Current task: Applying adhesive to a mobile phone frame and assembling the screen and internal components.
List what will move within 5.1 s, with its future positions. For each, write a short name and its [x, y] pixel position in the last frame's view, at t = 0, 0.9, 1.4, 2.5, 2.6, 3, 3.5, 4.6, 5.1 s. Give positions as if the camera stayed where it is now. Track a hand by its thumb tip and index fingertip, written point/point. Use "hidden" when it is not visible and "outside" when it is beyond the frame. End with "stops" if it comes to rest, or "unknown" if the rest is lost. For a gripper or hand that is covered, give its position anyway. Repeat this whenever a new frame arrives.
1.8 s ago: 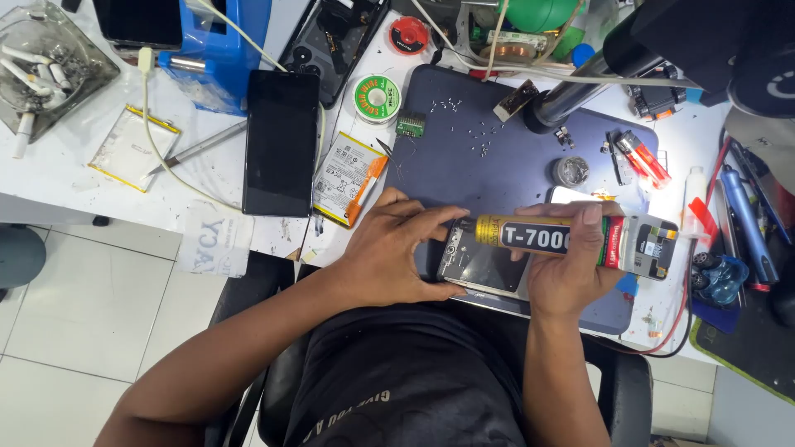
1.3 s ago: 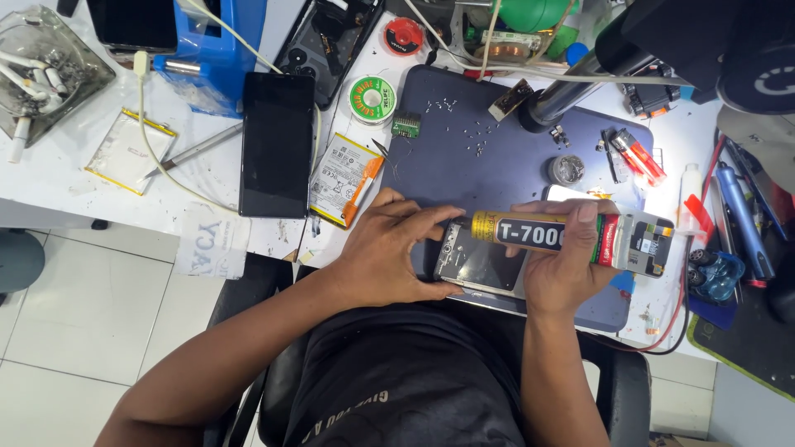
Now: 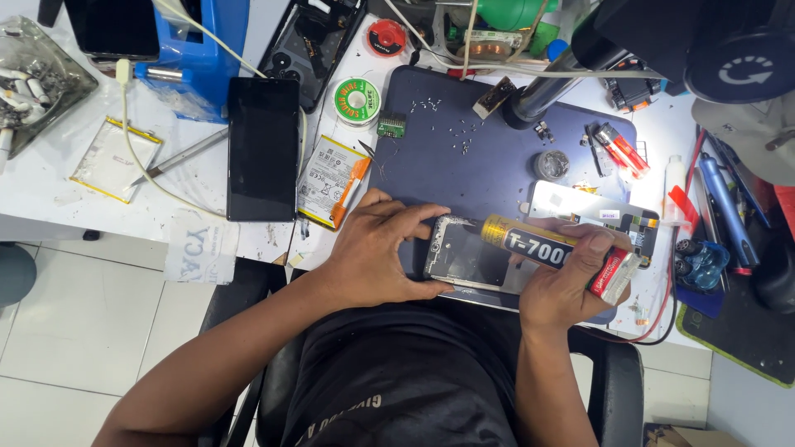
T-7000 glue tube: [549, 250] [545, 251] [557, 255] [578, 258] [579, 260] [595, 265] [627, 275] [645, 289] [623, 274]
silver and black phone frame: [489, 262] [489, 260] [491, 259] [494, 257] [496, 258] [498, 257] [501, 256] [503, 258] [458, 281]
left hand: [447, 285]/[448, 211] [447, 283]/[447, 211] [446, 284]/[447, 212] [446, 282]/[447, 210] [445, 283]/[446, 209] [445, 282]/[447, 211] [448, 280]/[450, 210] [449, 278]/[447, 212] [432, 324]/[396, 249]
right hand: [599, 237]/[574, 238] [591, 242]/[565, 244] [606, 248]/[578, 250] [625, 246]/[595, 248] [628, 247]/[597, 248] [645, 256]/[613, 257] [683, 269]/[638, 263] [709, 297]/[661, 285] [647, 267]/[619, 259]

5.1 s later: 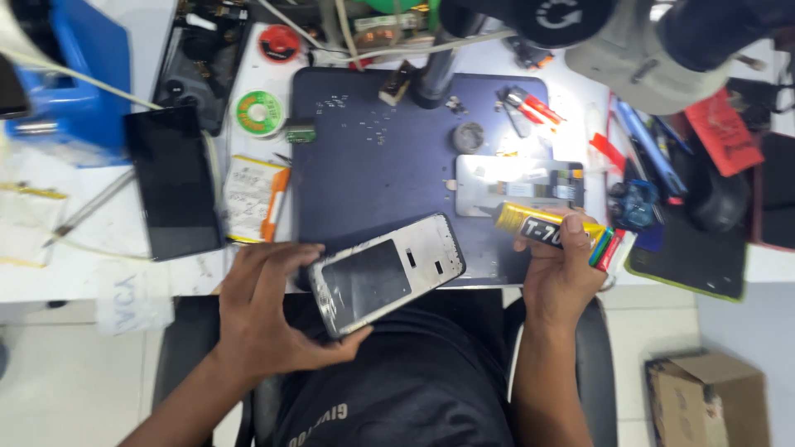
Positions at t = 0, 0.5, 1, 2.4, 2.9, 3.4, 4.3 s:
T-7000 glue tube: [554, 231] [490, 230] [487, 225] [487, 246] [507, 259] [516, 270] [469, 299]
silver and black phone frame: [388, 274] [367, 289] [369, 288] [370, 288] [374, 288] [373, 288] [418, 251]
left hand: [372, 322]/[315, 256] [389, 341]/[310, 275] [387, 330]/[315, 272] [390, 330]/[313, 274] [393, 329]/[316, 275] [391, 330]/[318, 277] [439, 358]/[354, 312]
right hand: [572, 219]/[549, 217] [493, 214]/[492, 213] [484, 206]/[493, 202] [497, 230]/[486, 230] [519, 239]/[509, 241] [526, 245]/[513, 255] [430, 274]/[438, 256]

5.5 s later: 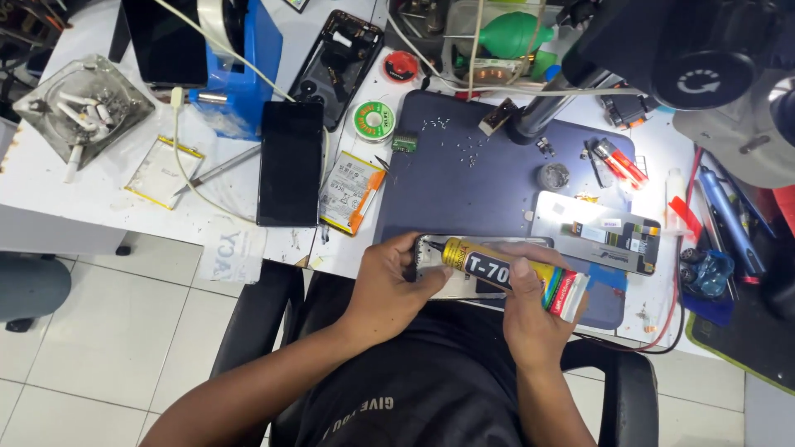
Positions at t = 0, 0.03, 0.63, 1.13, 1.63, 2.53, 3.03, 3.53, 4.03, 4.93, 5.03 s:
T-7000 glue tube: [507, 272] [505, 271] [503, 271] [517, 276] [512, 276] [542, 281] [553, 277] [597, 293] [610, 291] [617, 310] [651, 326]
left hand: [452, 267]/[453, 252] [452, 268]/[453, 251] [444, 271]/[451, 246] [448, 272]/[452, 248] [451, 271]/[451, 255] [451, 271]/[452, 256] [443, 275]/[439, 234] [441, 276]/[436, 239] stops
right hand: [519, 260]/[512, 251] [518, 260]/[511, 250] [514, 259]/[514, 249] [532, 263]/[524, 257] [528, 263]/[519, 255] [563, 266]/[555, 263] [585, 273]/[581, 269] [601, 274]/[600, 277] [636, 275]/[618, 273] [641, 298]/[632, 299] [690, 310]/[681, 316]

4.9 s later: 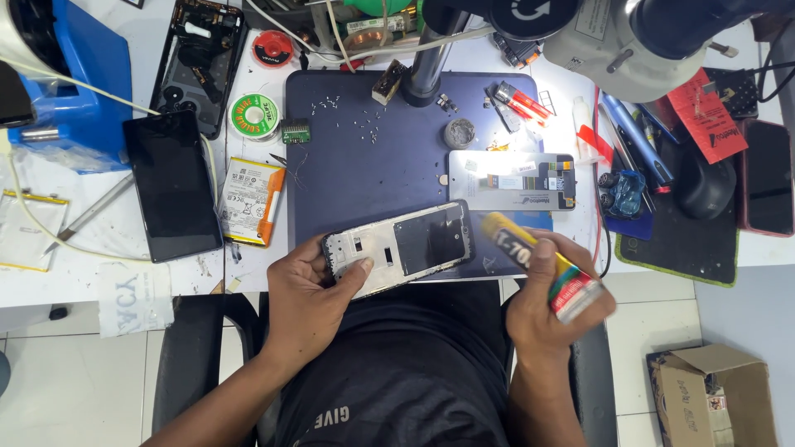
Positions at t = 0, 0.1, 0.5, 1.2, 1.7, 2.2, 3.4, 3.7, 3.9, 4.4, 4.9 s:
T-7000 glue tube: [539, 258] [574, 264] [559, 261] [551, 231] [469, 235] [679, 183] [391, 276] [257, 168] [257, 89] [270, 66] [263, 71]
silver and black phone frame: [399, 248] [398, 248] [385, 238] [391, 227] [402, 231] stops
left hand: [369, 261]/[355, 233] [368, 260]/[358, 231] [359, 258]/[343, 229] [357, 287]/[344, 211] [355, 275]/[335, 201] [341, 248]/[316, 198] [377, 210]/[401, 215] [293, 161]/[256, 139] [294, 115]/[277, 90] [281, 88]/[285, 85] [283, 100]/[262, 52]
right hand: [557, 242]/[551, 243] [604, 241]/[599, 248] [555, 243]/[552, 236] [558, 241]/[556, 216] [468, 235]/[476, 206] [678, 146]/[722, 160] [425, 309]/[428, 266] [473, 273]/[484, 237] [470, 279]/[476, 243] [467, 281]/[471, 249] [585, 205]/[583, 199]

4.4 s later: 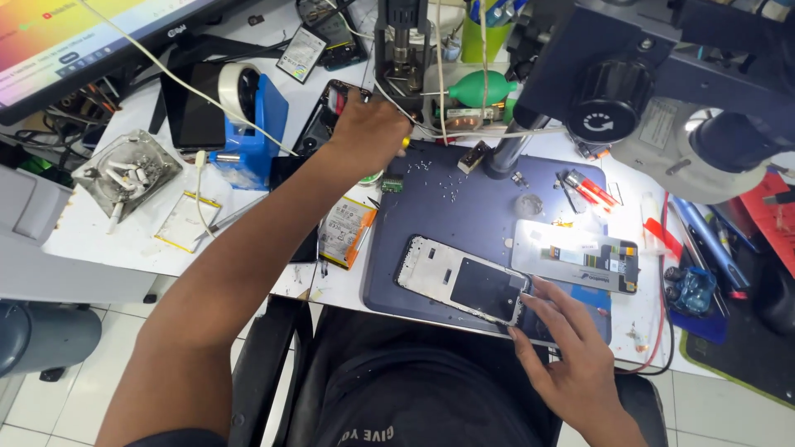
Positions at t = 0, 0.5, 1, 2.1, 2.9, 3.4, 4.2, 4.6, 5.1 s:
T-7000 glue tube: [379, 130] [383, 135] [374, 200] [215, 183] [452, 267] [435, 250] [452, 286] [485, 308] [443, 267]
left hand: [383, 147]/[387, 145] [392, 155]/[385, 122] [378, 206]/[399, 185] [221, 158]/[268, 151] [482, 279]/[470, 270] [464, 265]/[457, 245] [487, 304]/[470, 283] [498, 343]/[482, 313] [454, 264]/[438, 247]
right hand: [515, 330]/[522, 300] [641, 283]/[639, 277] [721, 237]/[712, 235] [521, 177]/[509, 173] [667, 220]/[659, 215] [656, 241]/[657, 237] [657, 242]/[663, 239] [645, 245]/[654, 239] [570, 270]/[578, 241]

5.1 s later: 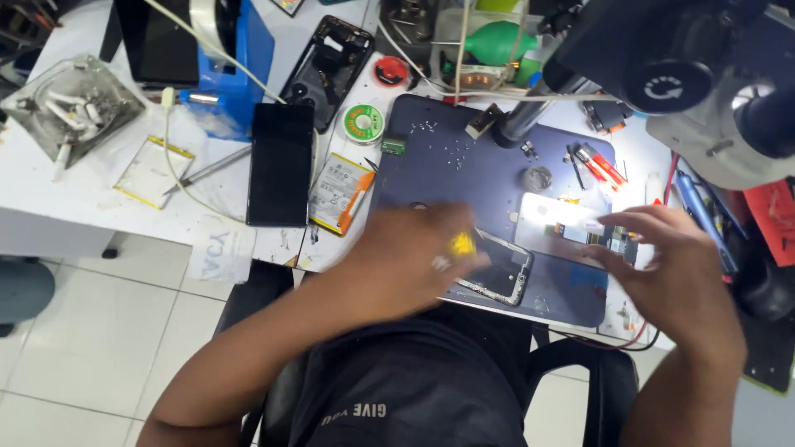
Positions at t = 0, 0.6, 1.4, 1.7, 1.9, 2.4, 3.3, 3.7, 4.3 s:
T-7000 glue tube: [456, 248] [340, 167] [302, 140] [265, 135] [230, 119] [332, 28] [479, 266] [499, 284] [498, 284]
left hand: [470, 246]/[451, 226] [399, 173]/[365, 152] [353, 145]/[319, 136] [332, 123]/[299, 122] [302, 103]/[263, 116] [305, 45]/[324, 33] [524, 288]/[502, 282] [546, 292]/[521, 292] [545, 293]/[522, 290]
right hand: [579, 254]/[590, 224] [465, 299]/[463, 216] [475, 271]/[484, 212] [628, 216]/[604, 207] [645, 213]/[625, 202] [588, 234]/[590, 226] [552, 257]/[554, 238] [553, 258]/[554, 244] [551, 259]/[554, 246]

